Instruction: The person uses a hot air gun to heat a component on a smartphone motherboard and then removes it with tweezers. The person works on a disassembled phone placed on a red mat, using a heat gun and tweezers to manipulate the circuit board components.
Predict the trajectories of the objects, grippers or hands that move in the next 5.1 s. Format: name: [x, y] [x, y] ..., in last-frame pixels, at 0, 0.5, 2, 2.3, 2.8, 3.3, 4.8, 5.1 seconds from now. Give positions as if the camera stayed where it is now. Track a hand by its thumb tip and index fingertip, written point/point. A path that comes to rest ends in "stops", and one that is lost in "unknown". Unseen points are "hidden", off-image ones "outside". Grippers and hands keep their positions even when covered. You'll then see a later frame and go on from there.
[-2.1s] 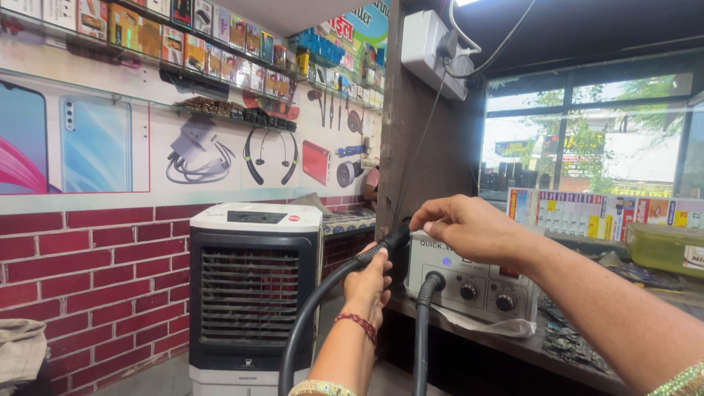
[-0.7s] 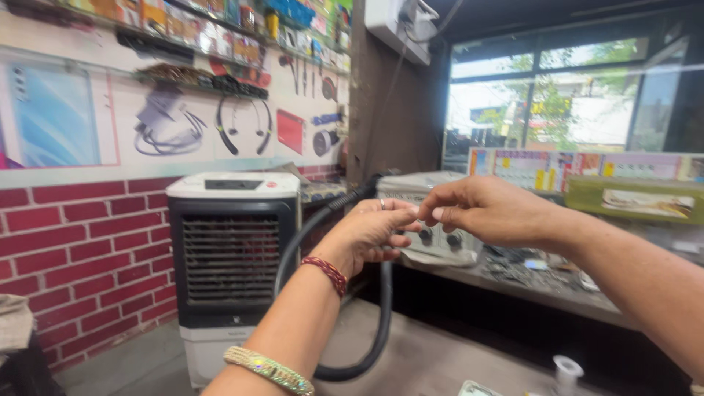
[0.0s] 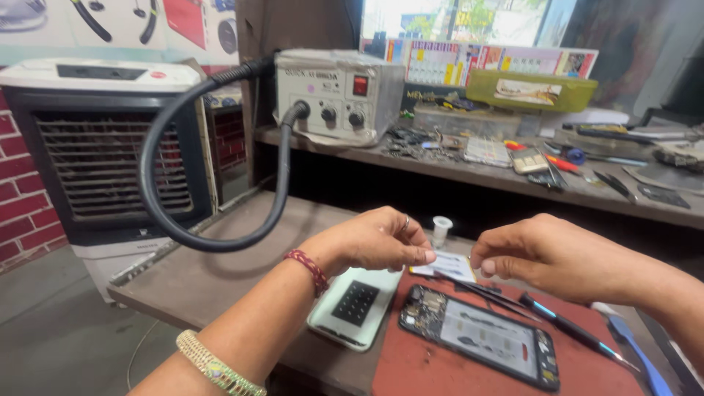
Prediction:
black tweezers with silver tips: [489, 295] [489, 295] [470, 279] [468, 254] [471, 248] [448, 268] [452, 284] [453, 286]
left hand: [435, 259]/[426, 263] [437, 291]/[450, 281] [413, 278]/[429, 276] [410, 281]/[425, 278] [410, 282]/[429, 277] [409, 257]/[416, 251] [420, 273]/[430, 264] [412, 288]/[421, 276]
right hand: [482, 271]/[476, 271] [490, 305]/[480, 286] [472, 290]/[474, 278] [471, 272]/[473, 273] [471, 257]/[472, 267] [465, 281]/[462, 268] [470, 301]/[475, 287] [468, 299]/[473, 285]

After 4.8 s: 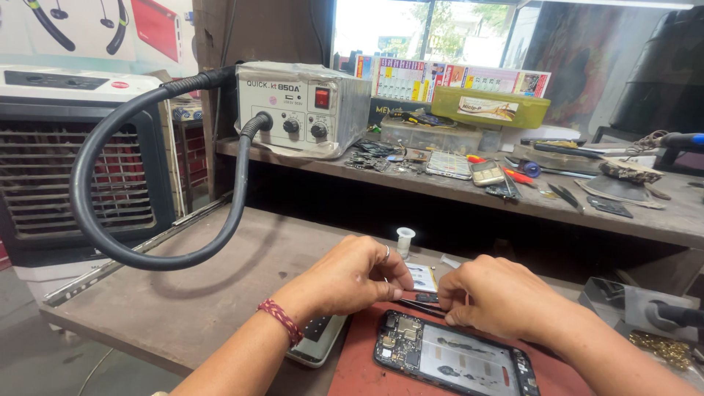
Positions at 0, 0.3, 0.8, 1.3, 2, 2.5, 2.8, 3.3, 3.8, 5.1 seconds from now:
black tweezers with silver tips: [427, 308] [429, 310] [431, 262] [430, 263] [440, 267] [440, 271] [440, 271] [438, 264] [444, 267] [451, 279]
left hand: [396, 297]/[406, 288] [388, 313]/[398, 300] [387, 316]/[396, 306] [391, 315]/[396, 305] [390, 315]/[396, 306] [388, 316]/[397, 306] [390, 315]/[400, 305] [389, 315]/[399, 306] [390, 316]/[403, 307] [371, 362]/[397, 303]
right hand: [447, 325]/[452, 310] [445, 323]/[450, 309] [430, 285]/[432, 282] [430, 286]/[430, 279] [434, 280]/[439, 283] [436, 285]/[442, 283] [437, 281]/[443, 274] [433, 266]/[436, 267] [439, 269]/[445, 264] [446, 278]/[455, 275]

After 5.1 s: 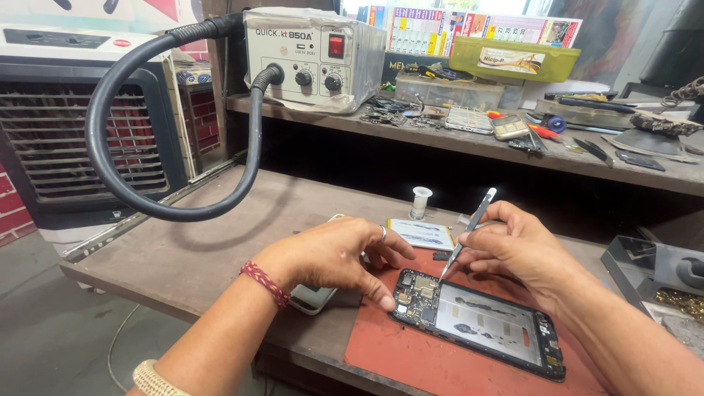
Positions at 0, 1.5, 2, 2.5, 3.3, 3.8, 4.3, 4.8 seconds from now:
black tweezers with silver tips: [466, 234] [486, 243] [491, 244] [490, 244] [496, 236] [497, 234] [496, 226] [494, 222]
smartphone motherboard: [417, 298] [441, 297] [442, 297] [442, 293] [381, 269] [385, 278] stops
left hand: [386, 312]/[411, 257] [418, 328]/[438, 247] [422, 271]/[435, 249] [428, 269]/[437, 245] [375, 241]/[386, 237] [384, 250]/[387, 243] [388, 249]/[401, 223] [389, 229]/[398, 225]
right hand: [461, 232]/[471, 230] [490, 233]/[494, 237] [493, 234]/[497, 236] [496, 234]/[497, 232] [501, 227]/[503, 227] [501, 226]/[503, 226] [502, 218]/[502, 216] [497, 211]/[498, 213]

